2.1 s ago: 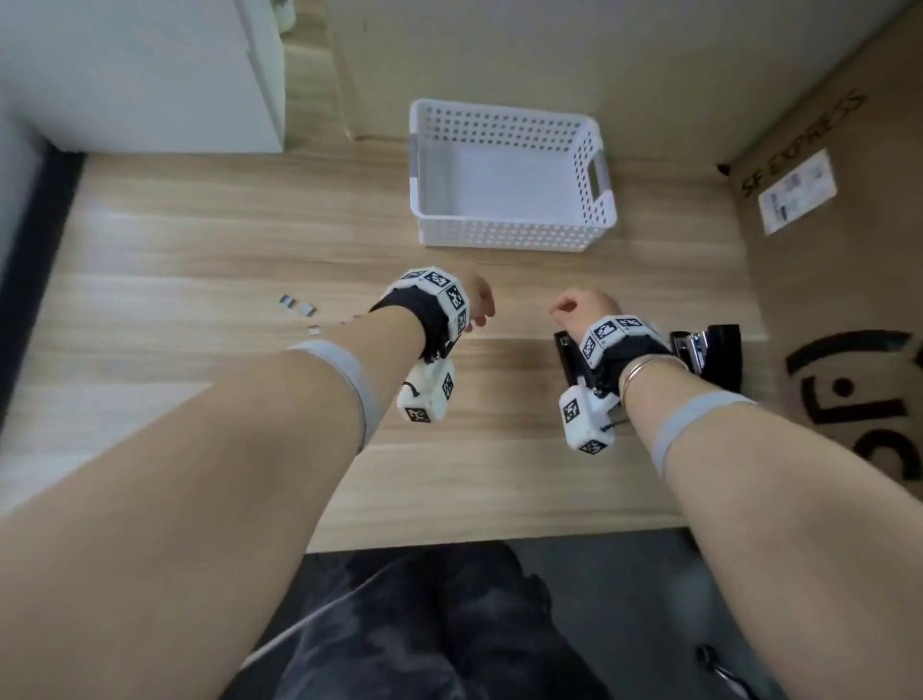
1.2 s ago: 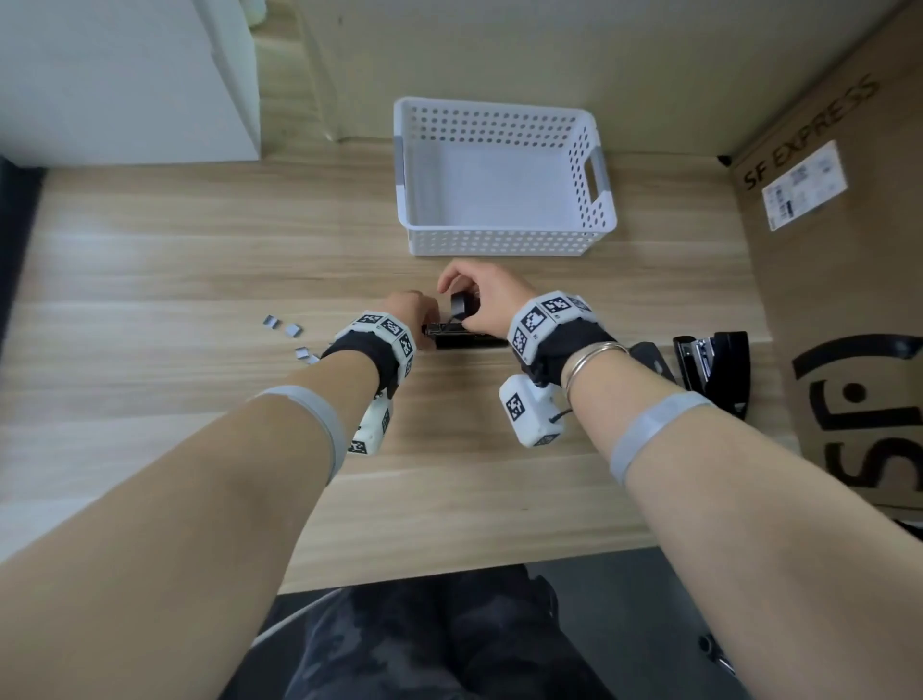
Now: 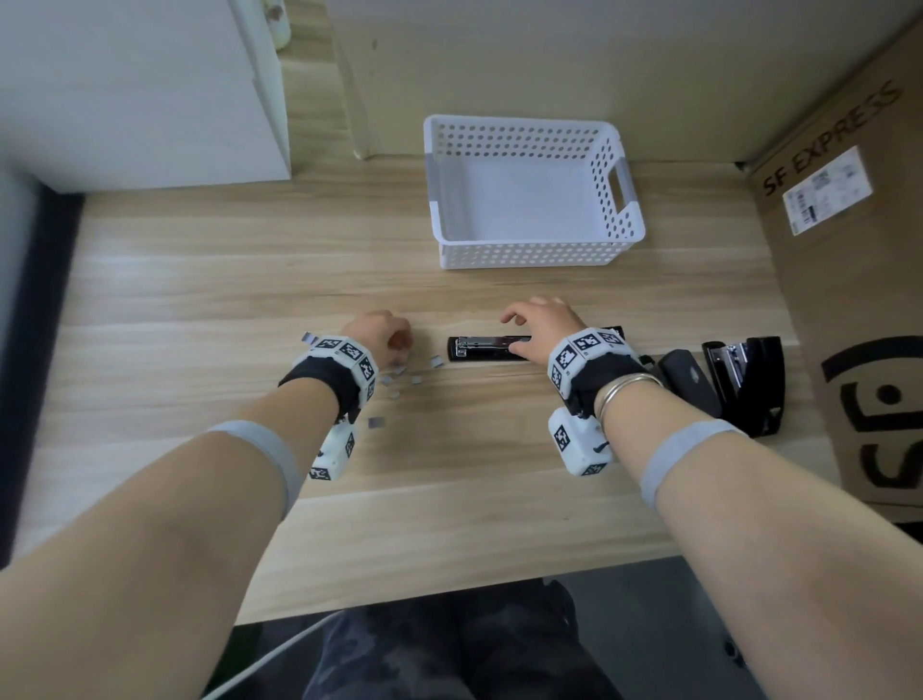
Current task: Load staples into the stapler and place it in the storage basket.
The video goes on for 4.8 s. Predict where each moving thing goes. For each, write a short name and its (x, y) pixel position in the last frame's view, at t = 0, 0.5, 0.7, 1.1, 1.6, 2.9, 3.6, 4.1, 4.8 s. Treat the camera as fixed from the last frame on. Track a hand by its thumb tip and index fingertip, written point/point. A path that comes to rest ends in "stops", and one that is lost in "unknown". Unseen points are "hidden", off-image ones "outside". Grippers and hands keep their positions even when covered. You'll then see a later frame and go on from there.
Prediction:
small staple strip: hidden (413, 355) (435, 342) (482, 314) (488, 341) hidden hidden hidden hidden
small staple strip: hidden hidden hidden hidden hidden hidden hidden (465, 317) (485, 343)
left hand: (400, 354)/(405, 341) (412, 329)/(419, 330) (434, 314)/(441, 314) (477, 315)/(479, 310) (473, 330)/(470, 328) (412, 353)/(411, 341) (415, 335)/(425, 333) (467, 324)/(458, 315) (463, 336)/(460, 338)
right hand: (509, 342)/(501, 317) (501, 329)/(487, 320) (478, 321)/(471, 313) (481, 323)/(480, 308) (497, 341)/(492, 335) (496, 324)/(488, 326) (489, 327)/(483, 329) (471, 328)/(465, 318) (487, 340)/(482, 341)

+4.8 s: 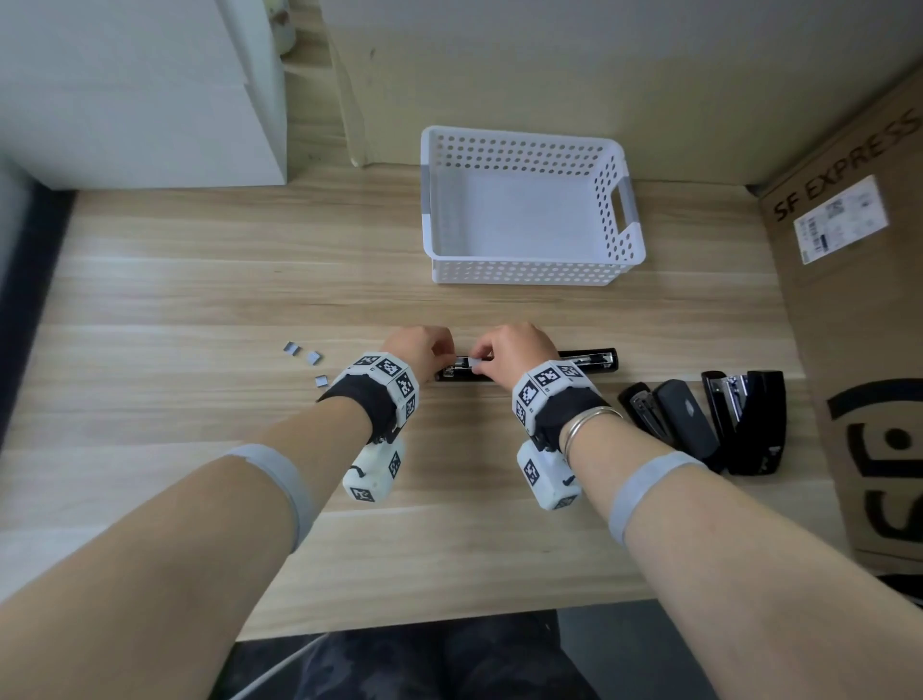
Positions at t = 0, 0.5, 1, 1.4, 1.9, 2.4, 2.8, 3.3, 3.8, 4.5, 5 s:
small staple strip: hidden hidden hidden (450, 345) (459, 338) (460, 359) (462, 360) hidden hidden hidden hidden
small staple strip: hidden hidden hidden hidden hidden hidden hidden hidden (395, 337) (460, 359) hidden
left hand: (450, 354)/(447, 355) (449, 354)/(444, 355) (421, 373)/(419, 366) (447, 349)/(444, 338) (452, 334)/(447, 338) (446, 351)/(443, 350) (447, 352)/(442, 353) (385, 365)/(377, 344) (389, 338)/(399, 334) (440, 361)/(441, 348) (372, 342)/(399, 332)
right hand: (474, 359)/(469, 360) (501, 353)/(491, 349) (483, 347)/(479, 345) (455, 347)/(452, 336) (459, 344)/(460, 331) (470, 361)/(466, 357) (474, 359)/(474, 352) (470, 343)/(467, 346) (473, 339)/(465, 338) (463, 363)/(462, 359) (456, 353)/(459, 347)

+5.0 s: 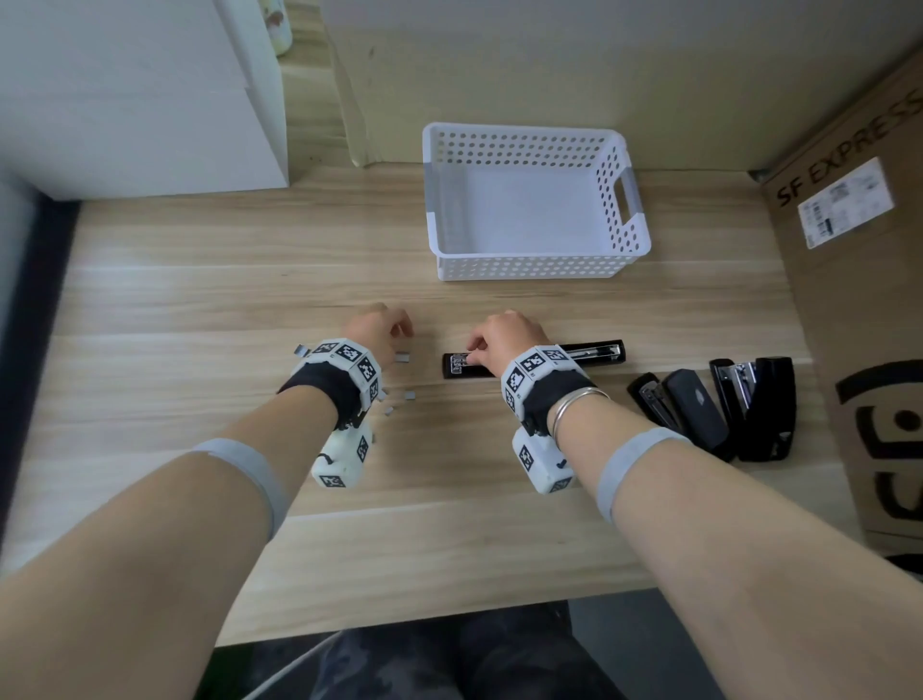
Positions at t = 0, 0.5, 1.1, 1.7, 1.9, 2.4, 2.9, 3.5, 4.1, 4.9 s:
slim black stapler: (499, 362) (499, 362) (499, 362) (499, 362) (503, 363) (506, 363) (507, 363) (503, 363) (508, 363) (470, 363)
small staple strip: (402, 357) (408, 359) (454, 340) (468, 354) (473, 357) (468, 363) (468, 362) hidden hidden hidden
left hand: (381, 342)/(407, 332) (407, 355)/(407, 347) (453, 345)/(455, 336) (456, 364)/(455, 348) stops
right hand: (465, 351)/(468, 344) (496, 335)/(492, 339) (458, 342)/(453, 328) (476, 353)/(460, 350) (473, 358)/(459, 354) (469, 354)/(460, 352) (481, 358)/(474, 349) (464, 358)/(455, 351) (556, 349)/(544, 339) (476, 367)/(472, 351)

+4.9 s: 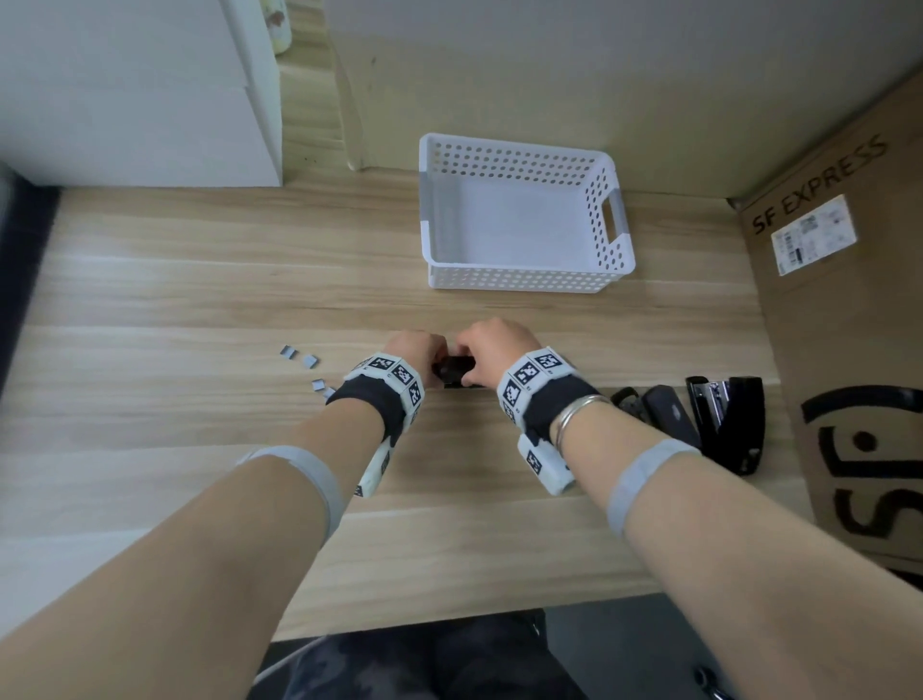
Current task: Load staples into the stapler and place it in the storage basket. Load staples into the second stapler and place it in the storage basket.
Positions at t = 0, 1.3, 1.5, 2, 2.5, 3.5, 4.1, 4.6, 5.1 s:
slim black stapler: (459, 371) (471, 184) (461, 192) (458, 213) stops
dark grey stapler: (662, 413) hidden hidden hidden hidden (482, 373) (513, 371) (539, 369) (561, 365)
left hand: (440, 376)/(437, 359) (427, 183)/(427, 170) (426, 188)/(425, 178) (425, 188)/(425, 177) (476, 280)/(489, 267) (464, 386)/(462, 349) (456, 385)/(453, 354) (451, 381)/(454, 355) (388, 398)/(391, 378)
right hand: (464, 376)/(460, 360) (466, 222)/(480, 215) (453, 226)/(473, 213) (452, 200)/(488, 188) (583, 295)/(583, 293) (495, 370)/(461, 337) (560, 351)/(537, 324) (608, 377)/(602, 324) (479, 350)/(469, 346)

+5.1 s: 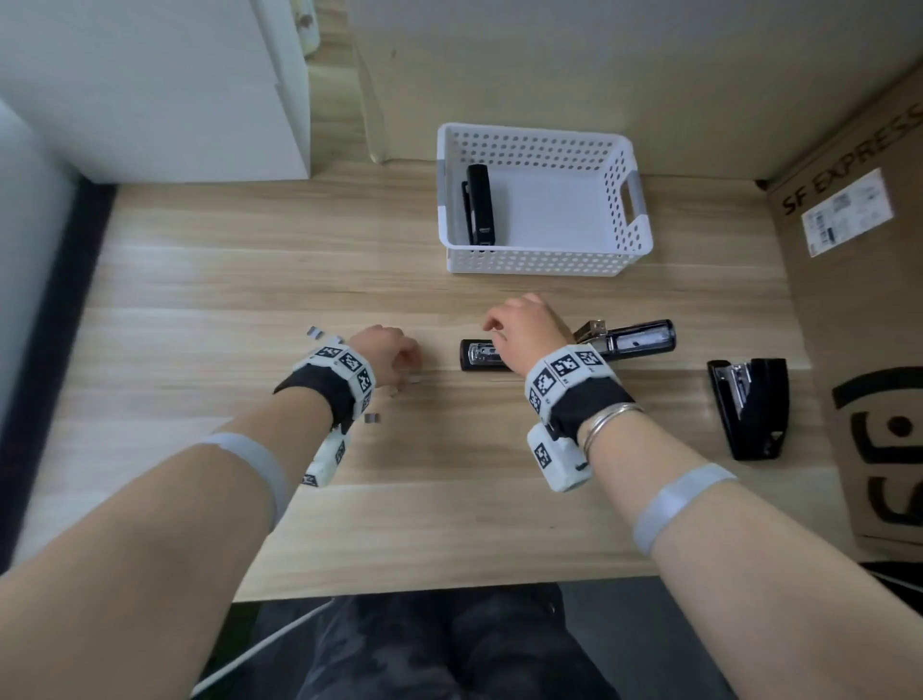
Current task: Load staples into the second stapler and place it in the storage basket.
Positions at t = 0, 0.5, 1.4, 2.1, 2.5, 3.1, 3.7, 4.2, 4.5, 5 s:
small staple strip: (414, 380) (458, 335) (490, 349) hidden hidden hidden hidden hidden hidden hidden
small staple strip: hidden hidden hidden hidden hidden hidden (481, 327) (485, 348) (488, 345) hidden
left hand: (406, 376)/(410, 358) (455, 338)/(455, 328) (478, 352)/(480, 341) (423, 337)/(438, 331) (381, 368)/(394, 350) (406, 348)/(413, 346) (475, 329)/(475, 321) (473, 345)/(476, 340) (474, 343)/(475, 341) (369, 345)/(385, 334)
right hand: (492, 328)/(483, 325) (481, 338)/(471, 326) (504, 347)/(499, 350) (532, 339)/(514, 341) (512, 345)/(499, 346) (510, 338)/(499, 343) (487, 332)/(483, 323) (496, 348)/(490, 342) (510, 345)/(498, 345) (519, 340)/(508, 338)

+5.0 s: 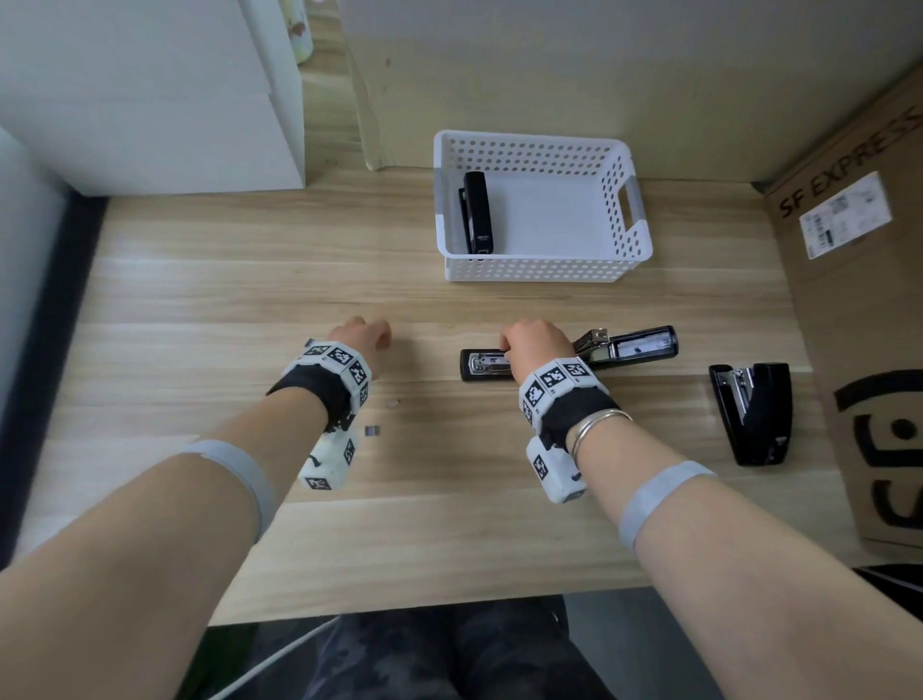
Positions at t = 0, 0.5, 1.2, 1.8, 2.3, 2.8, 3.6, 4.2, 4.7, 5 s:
small staple strip: hidden (396, 364) (450, 338) (491, 356) (489, 353) hidden hidden hidden hidden hidden
small staple strip: hidden hidden hidden hidden hidden hidden hidden (446, 347) (478, 333) (487, 355)
left hand: (368, 356)/(384, 345) (394, 361)/(397, 350) (444, 342)/(451, 333) (482, 356)/(478, 346) (481, 358)/(477, 347) (423, 343)/(438, 339) (403, 358)/(411, 352) (439, 344)/(451, 331) (473, 334)/(473, 315) (468, 352)/(470, 345)
right hand: (520, 349)/(509, 347) (517, 353)/(499, 353) (483, 344)/(476, 330) (507, 360)/(502, 360) (497, 354)/(493, 353) (533, 344)/(514, 342) (519, 352)/(504, 352) (489, 348)/(483, 343) (482, 334)/(482, 329) (507, 352)/(499, 357)

